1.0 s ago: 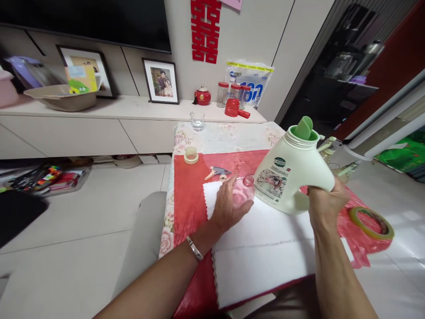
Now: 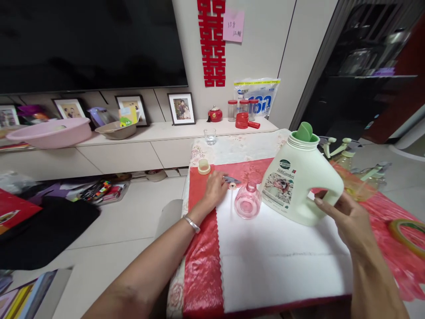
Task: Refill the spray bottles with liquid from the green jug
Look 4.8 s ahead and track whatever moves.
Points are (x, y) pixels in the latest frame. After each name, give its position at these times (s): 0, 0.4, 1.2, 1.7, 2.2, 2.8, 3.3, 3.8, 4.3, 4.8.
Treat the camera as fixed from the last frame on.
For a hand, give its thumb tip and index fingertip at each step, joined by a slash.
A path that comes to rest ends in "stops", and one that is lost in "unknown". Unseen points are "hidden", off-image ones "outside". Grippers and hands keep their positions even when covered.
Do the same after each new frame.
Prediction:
gray trigger spray head with tube: (232, 181) (234, 182) (216, 139) (240, 135) (241, 133) (251, 175) (251, 178) stops
left hand: (224, 182)/(229, 176) (228, 183)/(234, 182) (211, 145)/(219, 132) (240, 126)/(242, 120) (244, 125)/(247, 118) (253, 177)/(262, 172) (244, 181)/(259, 173) (238, 195)/(236, 186) (246, 198)/(247, 183) (249, 186)/(252, 182)
right hand: (316, 201)/(319, 189) (330, 206)/(326, 186) (363, 203)/(370, 193) (365, 204)/(373, 194) (365, 204)/(372, 194) (332, 198)/(340, 188) (254, 190)/(252, 185) (250, 186)/(249, 186) (252, 187)/(251, 190) (254, 186)/(250, 187)

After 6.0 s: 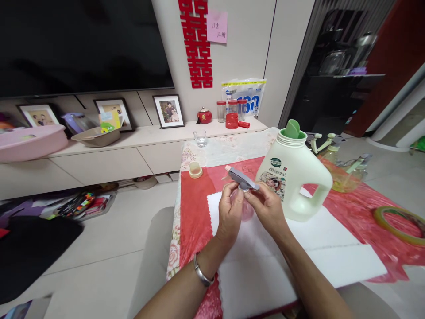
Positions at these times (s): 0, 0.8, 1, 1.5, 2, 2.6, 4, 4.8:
left hand: (242, 190)/(241, 184) (247, 190)/(244, 183) (251, 191)/(239, 181) (249, 189)/(242, 184) (251, 190)/(239, 184) (248, 189)/(244, 183) (250, 189)/(243, 183) (232, 195)/(235, 189)
right hand: (246, 192)/(244, 187) (249, 193)/(242, 185) (249, 193)/(243, 185) (248, 194)/(244, 183) (248, 193)/(245, 186) (247, 196)/(245, 186) (247, 196)/(246, 187) (236, 215)/(243, 185)

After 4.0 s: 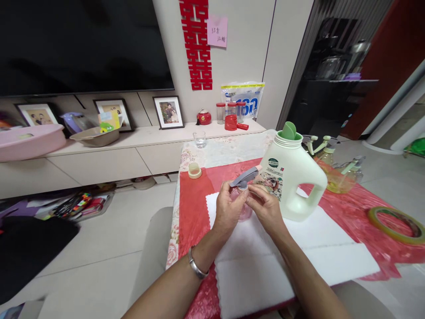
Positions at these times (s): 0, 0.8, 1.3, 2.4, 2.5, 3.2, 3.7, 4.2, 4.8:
pale green detergent jug: (288, 176) (288, 176) (288, 176) (288, 176) (288, 176) (262, 170) (247, 166) (233, 171) (230, 173)
pink translucent spray bottle: (244, 207) (241, 203) (245, 210) (362, 196) (362, 196) (339, 195) stops
gray trigger spray head with tube: (244, 178) (244, 179) (251, 184) (401, 180) (399, 182) (383, 178) stops
left hand: (248, 188)/(242, 183) (231, 195)/(233, 189) (229, 198)/(238, 191) (244, 209)/(245, 201) (243, 208)/(245, 201) (247, 222)/(258, 219) (251, 228)/(260, 226) (250, 226)/(260, 226) (250, 223)/(255, 230)
right hand: (245, 196)/(244, 187) (234, 215)/(241, 185) (235, 222)/(243, 195) (359, 182)/(377, 182) (358, 183)/(376, 183) unknown

